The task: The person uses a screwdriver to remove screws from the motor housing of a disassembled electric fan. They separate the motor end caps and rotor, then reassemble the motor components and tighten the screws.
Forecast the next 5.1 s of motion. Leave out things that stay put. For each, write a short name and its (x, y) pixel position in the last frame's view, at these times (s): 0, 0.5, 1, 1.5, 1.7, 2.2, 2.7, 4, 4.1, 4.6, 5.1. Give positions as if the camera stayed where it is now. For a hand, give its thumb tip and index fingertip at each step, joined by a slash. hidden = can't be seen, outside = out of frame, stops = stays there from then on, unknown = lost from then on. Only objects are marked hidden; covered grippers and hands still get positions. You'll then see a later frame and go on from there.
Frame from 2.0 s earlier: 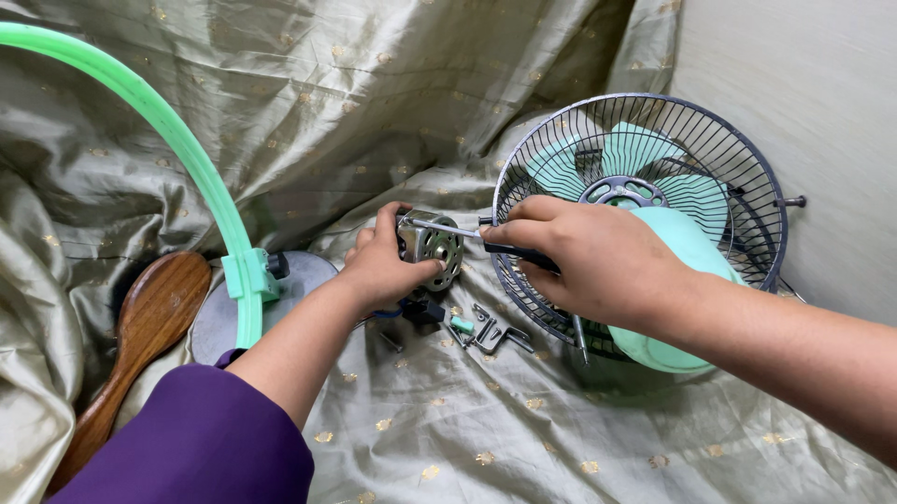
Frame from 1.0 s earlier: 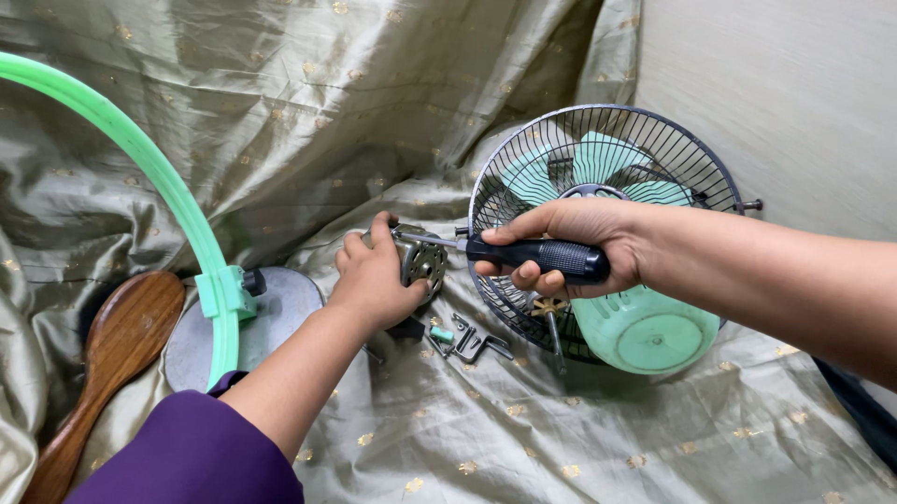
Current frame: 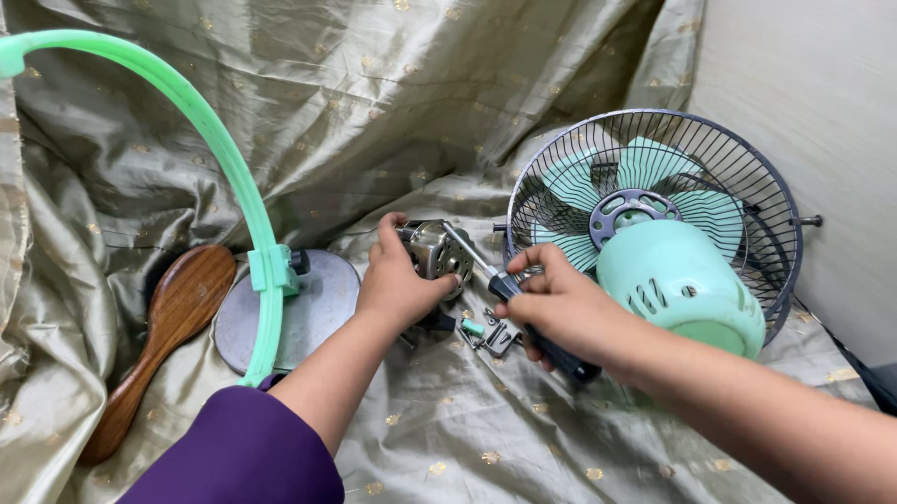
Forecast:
black-handled screwdriver: (513, 295) (505, 311) (483, 297) (475, 338) (479, 333) (478, 338) (475, 331) (498, 283) (496, 283) (499, 291) (496, 292)
fan motor body with copper coils and wires: (419, 253) (403, 245) (420, 262) (415, 279) (417, 272) (415, 272) (395, 250) (390, 254) stops
perforated metal motor end cap: (446, 256) (431, 242) (414, 239) (407, 263) (409, 252) (413, 254) (426, 252) (418, 262) stops
left hand: (455, 280)/(396, 212) (440, 256)/(370, 221) (401, 234)/(426, 245) (415, 266)/(421, 274) (408, 249)/(418, 267) (415, 255)/(391, 259) (440, 265)/(380, 222) (428, 284)/(376, 220) stops
right hand: (499, 305)/(511, 274) (485, 354)/(482, 287) (482, 352)/(469, 301) (481, 334)/(483, 294) (495, 325)/(482, 300) (472, 319)/(474, 285) (477, 310)/(474, 280) (514, 280)/(483, 267) (515, 281)/(481, 268) (515, 279)/(485, 285) (513, 286)/(478, 276)

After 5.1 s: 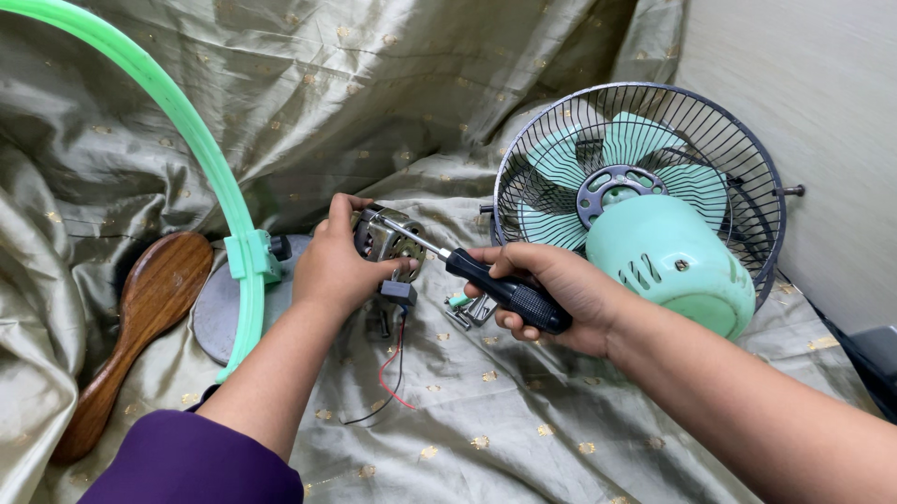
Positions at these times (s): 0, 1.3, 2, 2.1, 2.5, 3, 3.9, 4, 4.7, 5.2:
black-handled screwdriver: (481, 276) (465, 242) (470, 249) (473, 249) (474, 241) (477, 238) (482, 245) (482, 245) (479, 243) (468, 243)
right hand: (498, 269)/(462, 259) (469, 256)/(496, 264) (487, 277)/(465, 235) (504, 271)/(471, 231) (487, 266)/(485, 247) (498, 258)/(467, 221) (507, 270)/(478, 218) (512, 273)/(481, 226) (506, 274)/(484, 231) (482, 262)/(475, 237)

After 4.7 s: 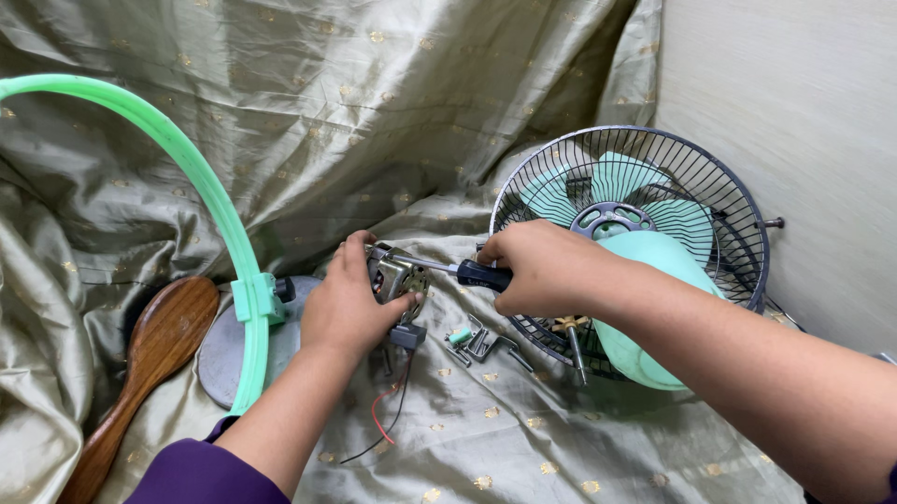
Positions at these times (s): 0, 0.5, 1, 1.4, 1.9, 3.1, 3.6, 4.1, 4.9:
black-handled screwdriver: (479, 274) (469, 274) (469, 274) (472, 270) (471, 269) (465, 264) stops
right hand: (507, 303)/(484, 262) (483, 293)/(475, 268) (467, 294)/(477, 269) (498, 300)/(482, 271) (487, 288)/(480, 267) (480, 276)/(476, 261) (471, 291)/(469, 259) (488, 286)/(481, 257) (476, 270)/(484, 259)

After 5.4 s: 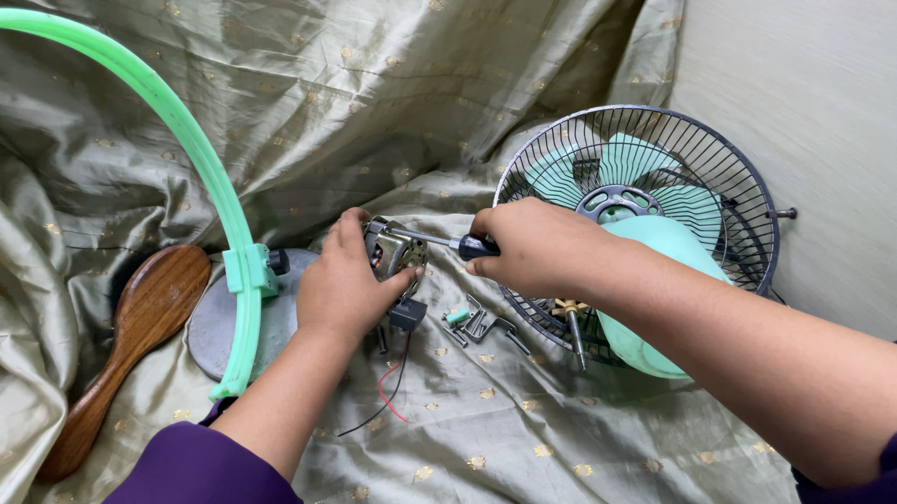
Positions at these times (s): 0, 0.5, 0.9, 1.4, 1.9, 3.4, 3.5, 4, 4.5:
black-handled screwdriver: (474, 248) (474, 250) (475, 257) (446, 242) (477, 245) (469, 246) (474, 250) (492, 272) (467, 240)
left hand: (416, 274)/(353, 210) (417, 275)/(362, 215) (416, 277)/(353, 216) (417, 277)/(362, 214) (416, 276)/(360, 218) (415, 275)/(361, 213) (417, 274)/(363, 211) (417, 284)/(359, 226) (398, 265)/(336, 244)
right hand: (478, 273)/(480, 242) (495, 271)/(477, 237) (491, 276)/(475, 237) (452, 251)/(472, 241) (472, 275)/(485, 238) (479, 260)/(470, 235) (481, 273)/(466, 230) (468, 286)/(479, 261) (480, 274)/(459, 250)

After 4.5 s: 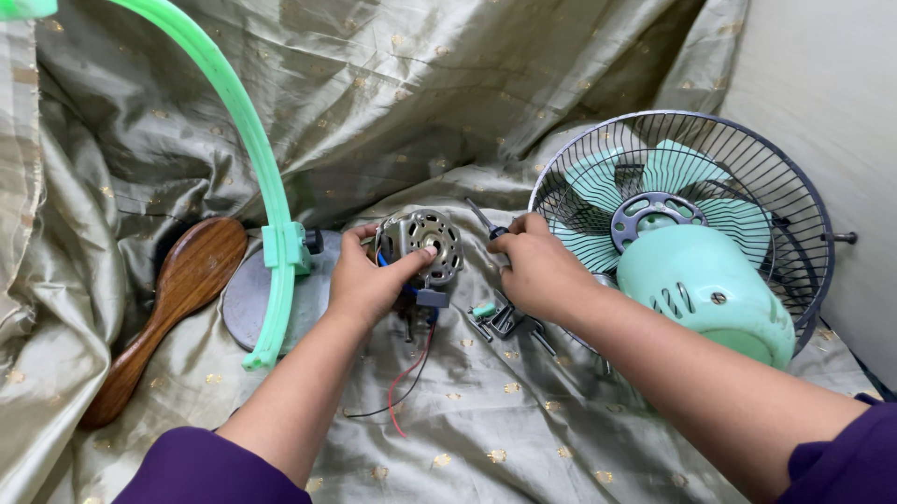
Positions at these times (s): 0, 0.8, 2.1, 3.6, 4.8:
black-handled screwdriver: (498, 235) hidden (472, 326) stops
fan motor body with copper coils and wires: (399, 252) (425, 282) (417, 270) (419, 272) (425, 274)
perforated metal motor end cap: (428, 246) (435, 239) (493, 248) stops
metal rotor with shaft: (601, 309) (601, 309) (599, 318) (546, 206) (448, 242)
left hand: (429, 255)/(369, 230) (377, 241)/(410, 249) (377, 270)/(400, 264) (380, 273)/(400, 268) (400, 270)/(396, 267)
right hand: (509, 270)/(489, 244) (437, 280)/(458, 202) (597, 286)/(558, 263) (543, 212)/(530, 187) (422, 263)/(433, 221)

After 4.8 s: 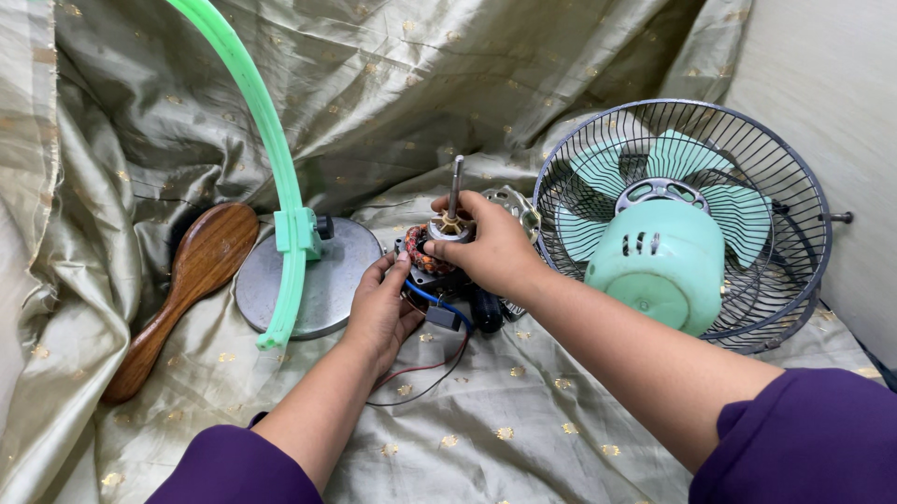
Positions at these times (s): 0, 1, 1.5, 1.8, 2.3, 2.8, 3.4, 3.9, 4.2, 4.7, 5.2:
fan motor body with copper coils and wires: (429, 260) (431, 260) (437, 260) (436, 259) (437, 262) (441, 264) (432, 270) (423, 261) (412, 231) (425, 223) (437, 249)
perforated metal motor end cap: (512, 211) (512, 211) (471, 214) (480, 212) (440, 171) (437, 206) (431, 239) (435, 238) (438, 223) (459, 219) (464, 220)
metal rotor with shaft: (451, 225) (437, 236) (437, 236) (437, 236) (437, 240) (446, 191) (445, 205) (464, 220) (474, 216) (499, 206) (486, 202)
left hand: (403, 257)/(399, 255) (404, 255)/(401, 251) (422, 254)/(406, 252) (421, 254)/(401, 253) (420, 258)/(398, 259) (419, 255)/(409, 256) (386, 238)/(419, 256) (446, 251)/(388, 237) (442, 240)/(382, 211) (428, 220)/(432, 213) (475, 289)/(401, 217)
right hand: (425, 248)/(436, 206) (425, 233)/(433, 213) (486, 228)/(465, 162) (506, 243)/(490, 165) (442, 197)/(464, 140) (438, 251)/(452, 164) (439, 281)/(449, 204) (446, 285)/(451, 198) (447, 278)/(453, 186) (452, 263)/(471, 182) (450, 258)/(474, 182)

